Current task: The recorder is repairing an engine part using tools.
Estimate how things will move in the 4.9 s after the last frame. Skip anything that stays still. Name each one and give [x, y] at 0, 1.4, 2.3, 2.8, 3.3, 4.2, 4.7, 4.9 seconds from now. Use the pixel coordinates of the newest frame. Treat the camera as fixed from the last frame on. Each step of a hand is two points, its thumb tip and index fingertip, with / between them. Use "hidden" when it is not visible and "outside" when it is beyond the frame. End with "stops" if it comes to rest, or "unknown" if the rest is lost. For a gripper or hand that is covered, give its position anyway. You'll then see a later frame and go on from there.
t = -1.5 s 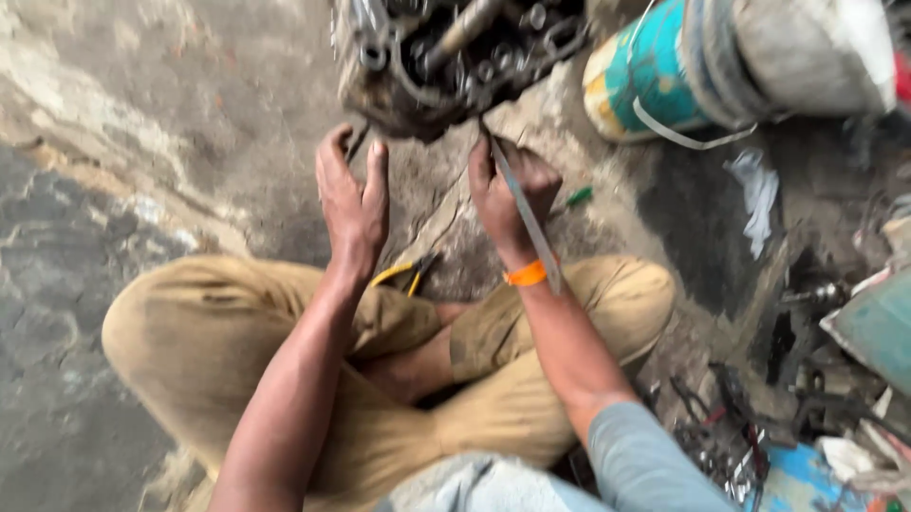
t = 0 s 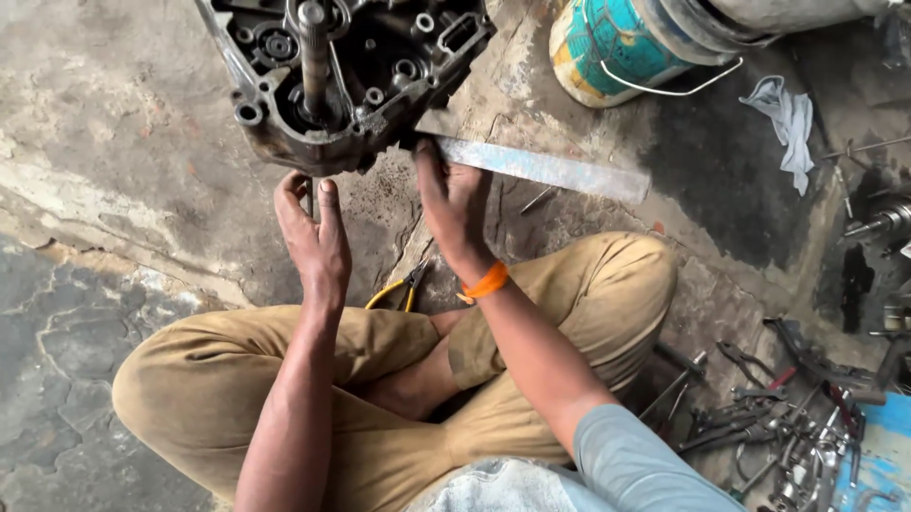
blue-grey hacksaw blade: [538, 168] [494, 149] [517, 152] [516, 136] [557, 69] [535, 119] [505, 150] [503, 139]
left hand: [326, 183]/[306, 173] [329, 182]/[309, 172] [333, 186]/[314, 175] [332, 187]/[311, 175] [330, 187]/[310, 176] [333, 186]/[310, 172] [343, 190]/[312, 175] [343, 190]/[307, 172]
right hand: [423, 151]/[417, 170] [426, 137]/[425, 137] [436, 142]/[431, 142] [431, 141]/[434, 159] [435, 132]/[443, 157] [432, 135]/[433, 151] [426, 143]/[426, 141] [425, 138]/[422, 136]

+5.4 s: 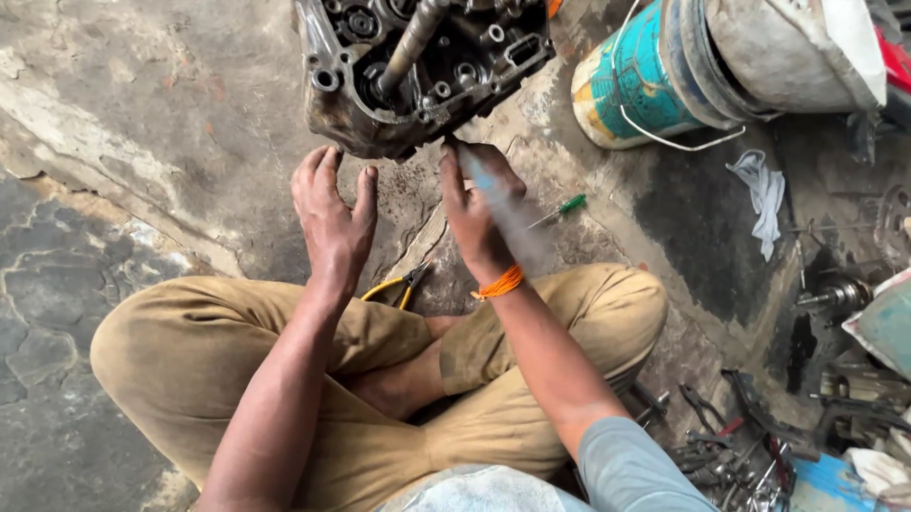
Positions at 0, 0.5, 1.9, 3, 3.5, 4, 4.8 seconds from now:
blue-grey hacksaw blade: [495, 199] [513, 192] [538, 215] [444, 212] [428, 207] [414, 213] [410, 261]
left hand: [370, 174]/[333, 149] [368, 174]/[329, 148] [376, 177]/[382, 185] [397, 179]/[402, 177] [399, 176]/[402, 177] [398, 183]/[379, 164] [354, 176]/[334, 154]
right hand: [463, 163]/[468, 183] [463, 145]/[463, 145] [438, 175]/[447, 170] [427, 212]/[434, 198] [419, 213]/[427, 222] [412, 217]/[417, 221] [456, 207]/[460, 188]

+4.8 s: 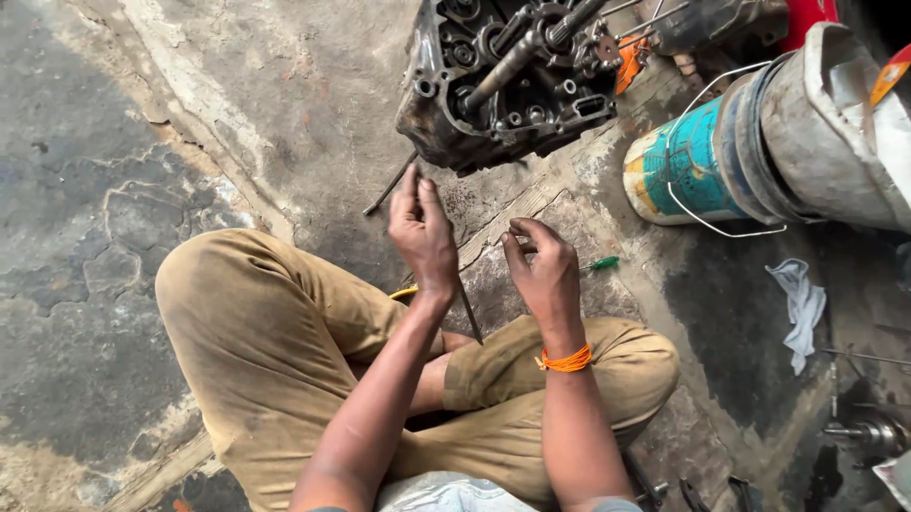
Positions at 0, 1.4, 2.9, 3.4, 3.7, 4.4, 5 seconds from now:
blue-grey hacksaw blade: [453, 273] [464, 276] [570, 264] [493, 249] [509, 258] [521, 278] [481, 243]
left hand: [430, 183]/[416, 162] [446, 194]/[429, 169] [433, 185]/[445, 188] [431, 186]/[449, 172] [420, 182]/[452, 172] [414, 179]/[452, 167] [410, 176]/[453, 164]
right hand: [506, 237]/[514, 222] [509, 237]/[519, 224] [506, 215]/[513, 200] [468, 207]/[472, 202] [474, 209]/[479, 202] [474, 207]/[475, 201] [450, 196]/[452, 185]

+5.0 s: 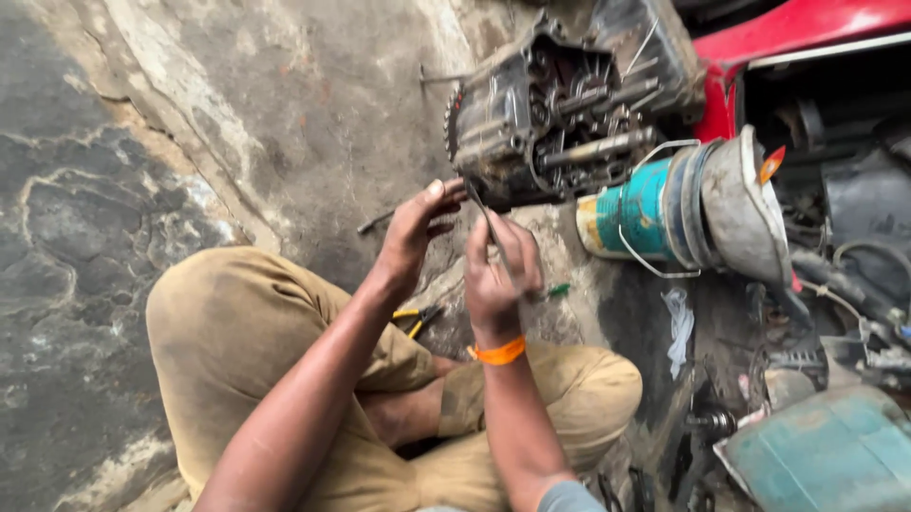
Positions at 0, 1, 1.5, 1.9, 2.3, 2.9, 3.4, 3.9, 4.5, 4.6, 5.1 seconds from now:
blue-grey hacksaw blade: [508, 270] [508, 289] [565, 309] [569, 293] [560, 309] [556, 294] [543, 278] [542, 282] [531, 264] [585, 270] [626, 249]
left hand: [432, 189]/[464, 182] [430, 183]/[446, 202] [431, 183]/[447, 204] [431, 187]/[447, 205] [434, 188]/[449, 208] stops
right hand: [479, 218]/[487, 209] [483, 222]/[490, 216] [519, 237]/[530, 229] [514, 228]/[520, 223] [526, 236]/[534, 237] [515, 221]/[516, 225] [504, 197]/[508, 195] [520, 195]/[521, 196] [509, 181]/[517, 178] [512, 175]/[522, 173] [530, 165]/[540, 166]

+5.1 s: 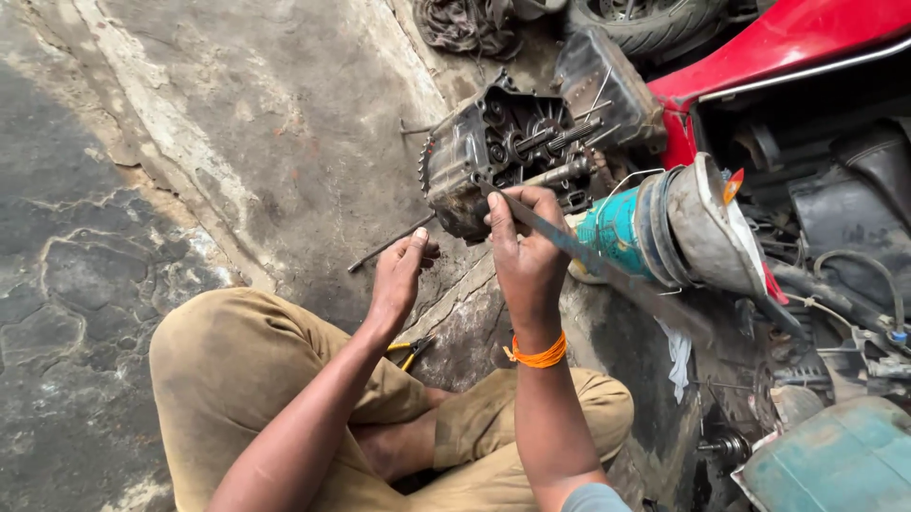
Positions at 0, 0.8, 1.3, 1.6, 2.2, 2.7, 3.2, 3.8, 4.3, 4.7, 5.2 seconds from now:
blue-grey hacksaw blade: [587, 259] [580, 279] [592, 270] [552, 260] [585, 219] [586, 229] [534, 158] [598, 207] [589, 280] [517, 288] [525, 269]
right hand: [494, 195]/[503, 195] [492, 205]/[497, 200] [497, 201]/[502, 196] [482, 207]/[487, 202] [481, 197]/[485, 198] [476, 196]/[476, 195] [475, 192]/[478, 195] [483, 189]/[487, 190] [498, 212]/[503, 203] [474, 214]/[477, 207] [480, 220]/[481, 213]

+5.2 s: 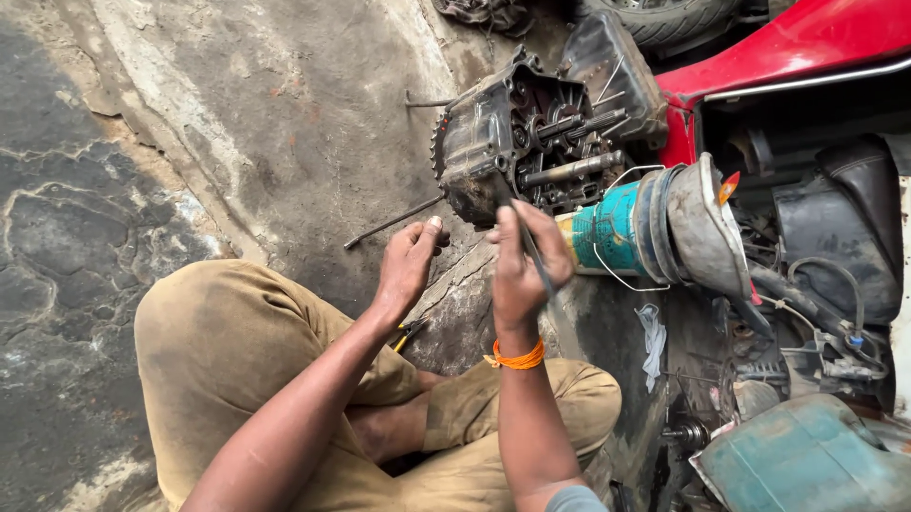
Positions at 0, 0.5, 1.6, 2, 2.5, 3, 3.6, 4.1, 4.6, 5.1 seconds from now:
blue-grey hacksaw blade: [541, 270] [548, 313] [559, 292] [539, 299] [538, 290] [488, 306] [479, 284] [488, 284] [492, 299] [473, 285]
left hand: [434, 221]/[444, 238] [435, 222]/[446, 238] [441, 225]/[447, 244] [440, 221]/[449, 238] [436, 222]/[447, 241] [442, 222]/[450, 240] [461, 232]/[444, 203] [480, 257]/[463, 204] [479, 263]/[470, 213] [465, 243]/[460, 196]
right hand: [499, 214]/[501, 207] [498, 215]/[501, 209] [506, 215]/[504, 217] [492, 220]/[495, 217] [486, 219]/[488, 218] [473, 240]/[479, 225] [483, 273]/[473, 239] [495, 266]/[475, 243] [502, 273]/[480, 257] [487, 259]/[462, 250]

